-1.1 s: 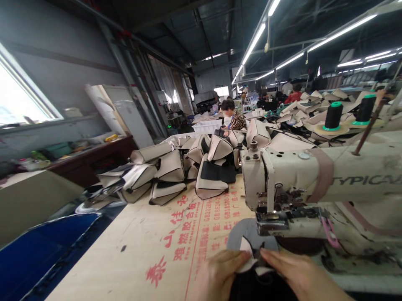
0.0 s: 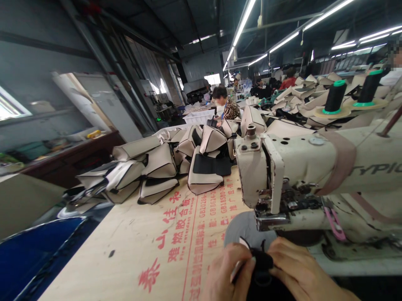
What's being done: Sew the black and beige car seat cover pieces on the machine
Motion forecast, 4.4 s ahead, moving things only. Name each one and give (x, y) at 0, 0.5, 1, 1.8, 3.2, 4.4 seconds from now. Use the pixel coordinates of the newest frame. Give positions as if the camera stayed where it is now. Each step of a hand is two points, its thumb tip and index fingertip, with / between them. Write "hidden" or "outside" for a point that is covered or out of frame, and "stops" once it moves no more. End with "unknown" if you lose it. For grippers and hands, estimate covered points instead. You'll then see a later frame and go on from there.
left hand: (248, 266)/(252, 262) (240, 268)/(261, 250) unknown
right hand: (275, 269)/(271, 275) (272, 262)/(271, 268) (279, 258)/(262, 247) (271, 249)/(260, 240) (270, 242)/(270, 248) (277, 246)/(271, 250)

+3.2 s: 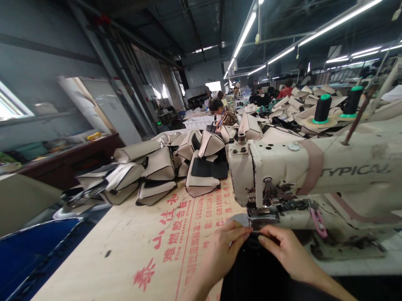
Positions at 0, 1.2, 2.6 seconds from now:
black and beige fabric cover piece: (254, 271) (254, 269) (201, 246)
left hand: (247, 236)/(255, 234) (245, 242)/(251, 241) (244, 247)/(248, 243)
right hand: (259, 238)/(259, 244) (265, 242)/(260, 246) (253, 222)/(243, 227)

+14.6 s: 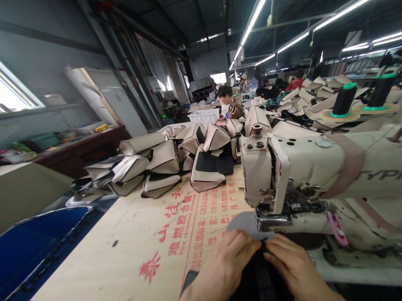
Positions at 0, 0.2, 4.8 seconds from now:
black and beige fabric cover piece: (258, 278) (258, 278) (210, 237)
left hand: (250, 258)/(265, 250) (247, 251)/(262, 248) (250, 211)/(253, 213)
right hand: (267, 256)/(268, 264) (266, 254)/(260, 243) (258, 225)/(252, 221)

